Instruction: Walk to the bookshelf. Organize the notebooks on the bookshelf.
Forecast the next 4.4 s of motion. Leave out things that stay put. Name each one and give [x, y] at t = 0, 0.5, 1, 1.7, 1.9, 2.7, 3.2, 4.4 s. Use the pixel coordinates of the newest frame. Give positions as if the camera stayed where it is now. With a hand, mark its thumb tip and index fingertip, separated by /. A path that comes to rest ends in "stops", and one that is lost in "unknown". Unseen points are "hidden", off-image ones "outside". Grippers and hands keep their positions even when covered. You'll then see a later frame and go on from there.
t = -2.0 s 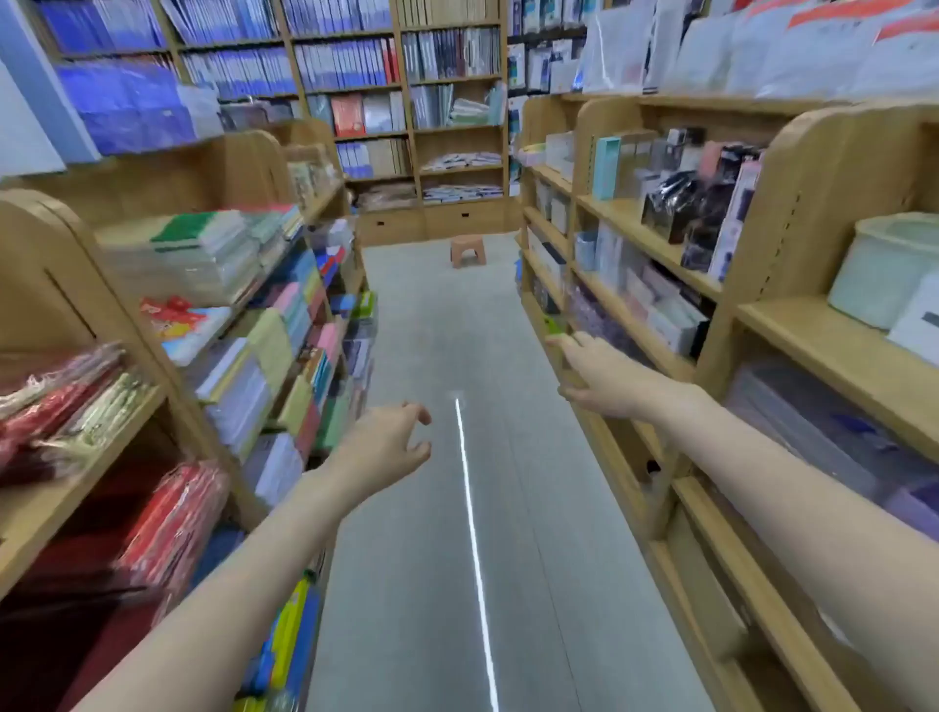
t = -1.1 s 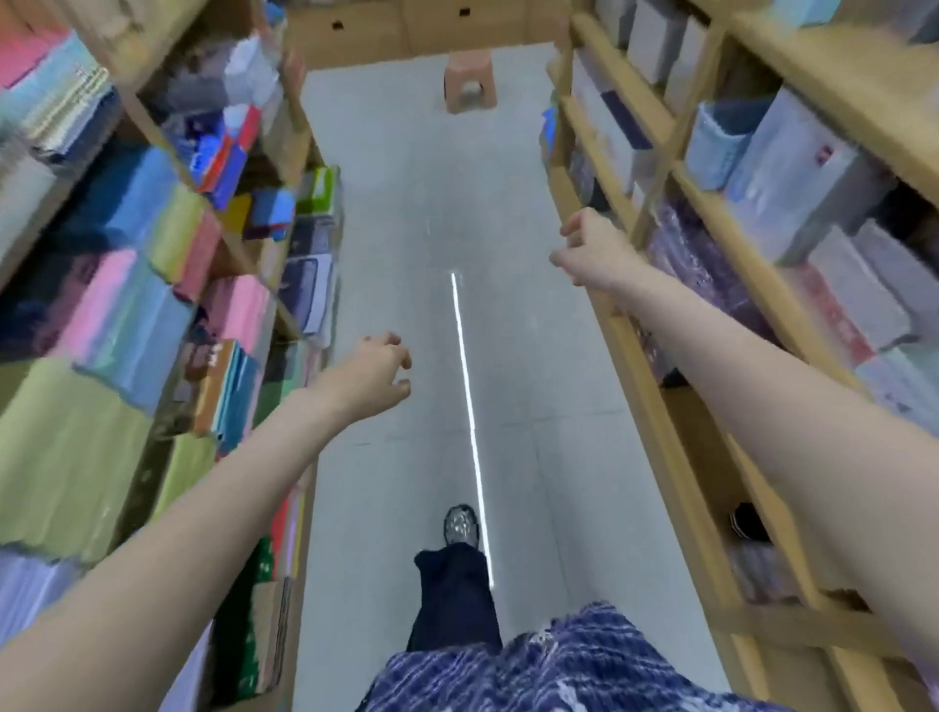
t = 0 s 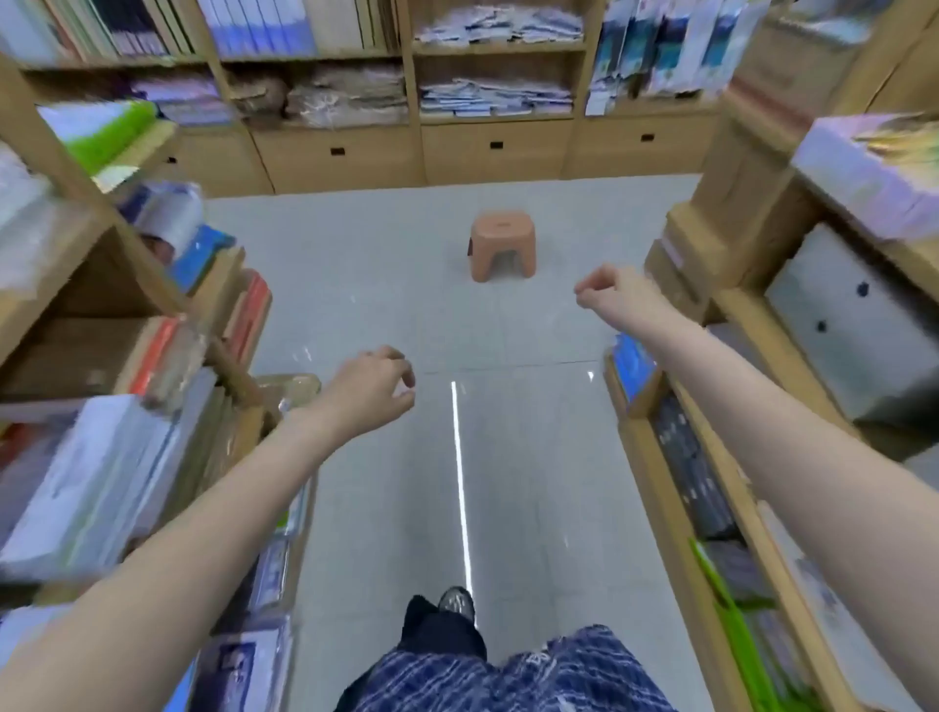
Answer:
left hand: [410, 386]/[409, 376] [431, 135]/[431, 141] [416, 46]/[413, 54] outside outside [459, 33]/[454, 32] [455, 42]/[448, 33] [461, 41]/[456, 24]
right hand: [582, 288]/[571, 287] [513, 102]/[515, 106] [473, 28]/[475, 34] outside/[482, 1] outside [478, 28]/[478, 15] stops

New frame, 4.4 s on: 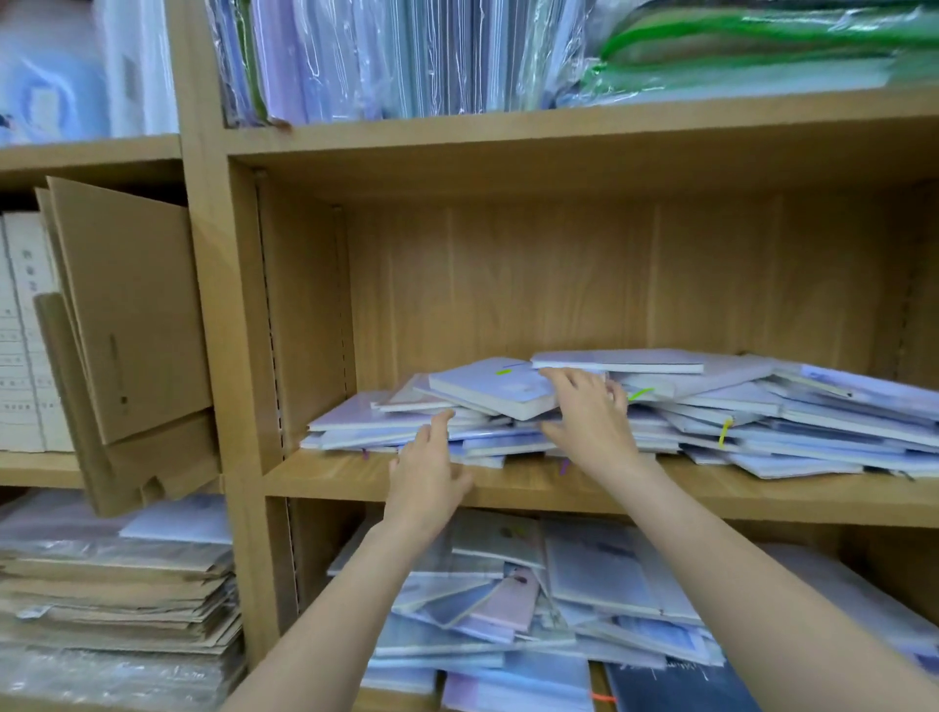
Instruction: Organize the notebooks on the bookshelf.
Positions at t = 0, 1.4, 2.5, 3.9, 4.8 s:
lavender notebook with green sticker: [496, 385] [400, 369] [462, 372] [385, 390] [343, 404]
periwinkle notebook with blue ribbon: hidden hidden hidden [473, 373] [455, 341]
dark pink notebook with Chinese title: [415, 396] [415, 396] [415, 396] [494, 396] [473, 345]
left hand: [466, 463]/[451, 405] [380, 408]/[342, 354] [434, 395]/[435, 388] [426, 442]/[451, 389] [415, 364]/[412, 344]
right hand: [545, 412]/[541, 363] [427, 484]/[441, 374] [499, 384]/[506, 356] [518, 398]/[522, 381] [543, 317]/[530, 308]

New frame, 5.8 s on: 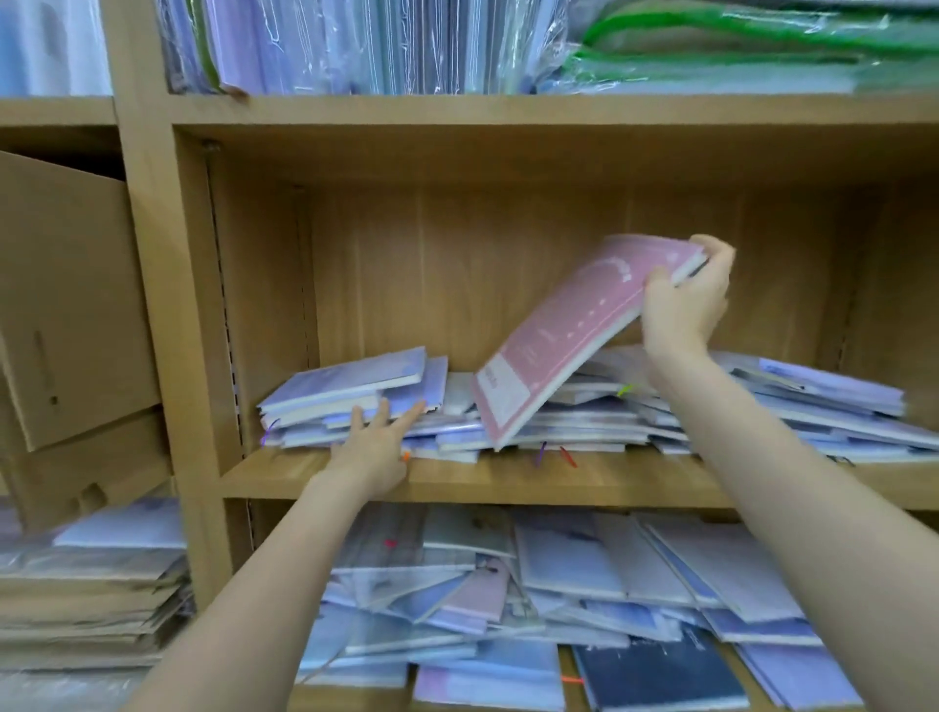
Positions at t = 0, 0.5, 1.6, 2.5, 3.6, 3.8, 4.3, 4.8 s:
dark pink notebook with Chinese title: [580, 330] [592, 650] [630, 562] [657, 556] [605, 563] [619, 578] [682, 602] [682, 602]
white and lilac FREEVERSE notebook: [726, 565] [726, 565] [726, 565] [726, 565] [834, 579] [764, 570] [609, 564] [604, 562]
blue snow-scene notebook with green ribbon: hidden hidden hidden hidden [797, 609] [797, 609] [797, 609] [839, 602]
left hand: [393, 453]/[416, 398] [489, 643]/[495, 544] [578, 580]/[568, 547] [655, 595]/[613, 577] [522, 612]/[518, 593] [575, 606]/[544, 561] [551, 638]/[590, 589] [543, 643]/[575, 596]
right hand: [666, 276]/[691, 238] [667, 487]/[681, 452] [680, 579]/[693, 544] [753, 620]/[742, 587] [869, 611]/[874, 601] [783, 593]/[792, 568] [728, 585]/[740, 598] [848, 582]/[859, 587]

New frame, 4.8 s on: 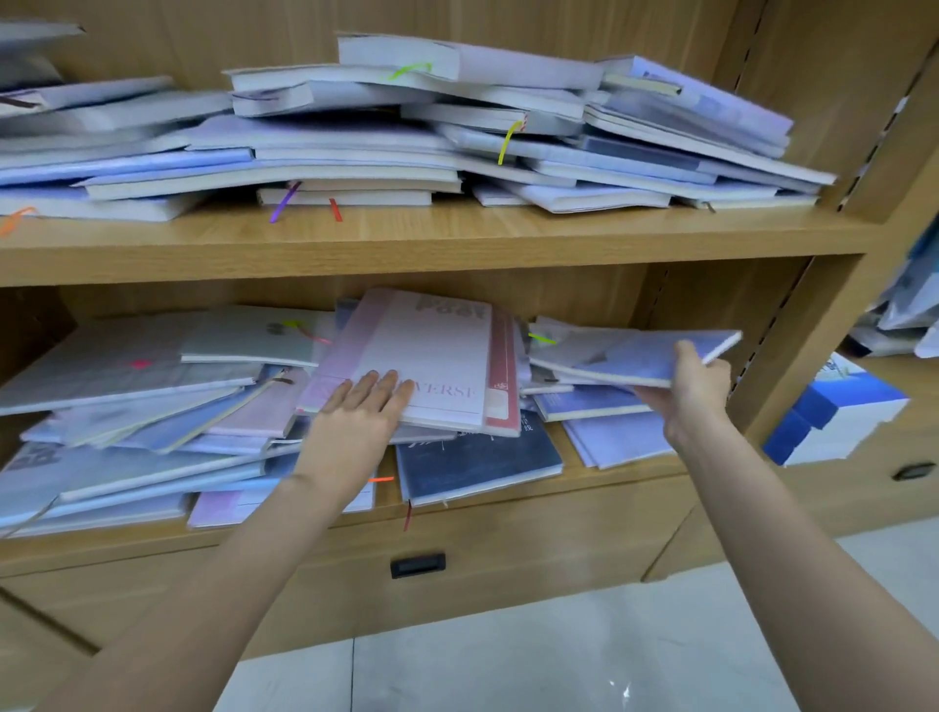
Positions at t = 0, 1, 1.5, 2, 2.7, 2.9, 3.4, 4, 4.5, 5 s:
periwinkle notebook with blue ribbon: [32, 34] [32, 34] [32, 34] outside outside outside outside [49, 72] [63, 29] [113, 71]
white and lilac FREEVERSE notebook: [414, 355] [394, 371] stops
blue snow-scene notebook with green ribbon: [631, 354] hidden outside outside outside outside outside outside outside [84, 17]
left hand: [347, 447]/[386, 396] [242, 204]/[256, 182] outside outside outside outside outside outside outside outside
right hand: [673, 347]/[683, 352] [405, 61]/outside outside outside outside outside outside [141, 9]/[180, 37] outside outside

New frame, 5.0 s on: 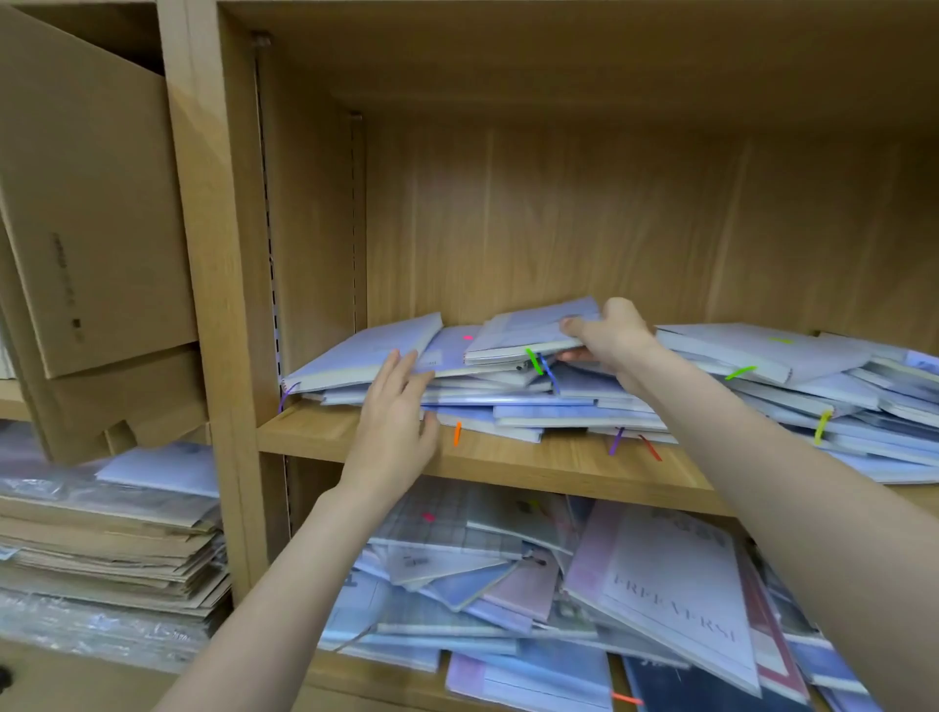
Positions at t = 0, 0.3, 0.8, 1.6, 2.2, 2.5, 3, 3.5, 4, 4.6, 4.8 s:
periwinkle notebook with blue ribbon: [525, 349] [477, 355] [479, 365] stops
blue snow-scene notebook with green ribbon: [531, 329] [480, 334] [481, 352] stops
bunch of small white and blue notebooks: [440, 571] [440, 571] [440, 571] [419, 557] [426, 572] [408, 533] [390, 580] [448, 460] [488, 303] [466, 313] [486, 252]
left hand: [426, 402]/[431, 358] [387, 414]/[374, 358] [421, 598]/[418, 553] [371, 622]/[370, 572] [384, 613]/[386, 560] [381, 585]/[375, 521] [379, 662]/[356, 611] [394, 504]/[306, 430] [404, 338]/[417, 320] [404, 331]/[416, 279] [420, 313]/[379, 252]
right hand: [561, 319]/[581, 312] [515, 327]/[536, 333] [573, 546]/[568, 527] [476, 558]/[471, 547] [458, 610]/[446, 570] [454, 558]/[454, 535] [453, 630]/[438, 581] [538, 497]/[559, 434] [530, 296]/[544, 295] [501, 329]/[506, 306] [560, 206]/[554, 211]

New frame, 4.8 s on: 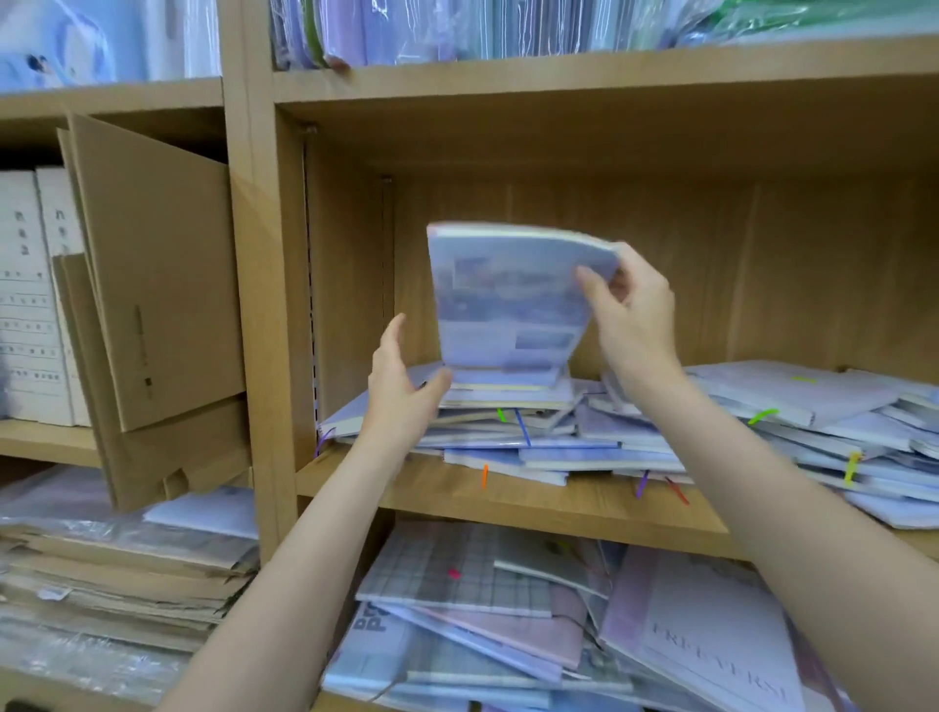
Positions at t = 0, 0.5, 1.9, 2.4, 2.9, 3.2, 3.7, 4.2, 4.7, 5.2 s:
bunch of small white and blue notebooks: [509, 308] [504, 354] [505, 386] stops
notebook stack with gray plaid cover: [455, 573] [455, 573] [455, 584] [451, 580] [453, 605] [435, 587] [444, 609] [465, 658] outside outside
left hand: [448, 364]/[410, 309] [457, 349]/[436, 345] [415, 689]/[423, 640] outside/[422, 645] [398, 708]/[403, 662] [400, 694]/[376, 675] [449, 653]/[367, 638] [417, 695]/[417, 684] outside outside
right hand: [577, 266]/[571, 271] [528, 355]/[562, 326] [564, 686]/[544, 657] [538, 622]/[536, 601] outside/[496, 682] [504, 651]/[498, 607] [499, 663]/[490, 596] outside outside outside

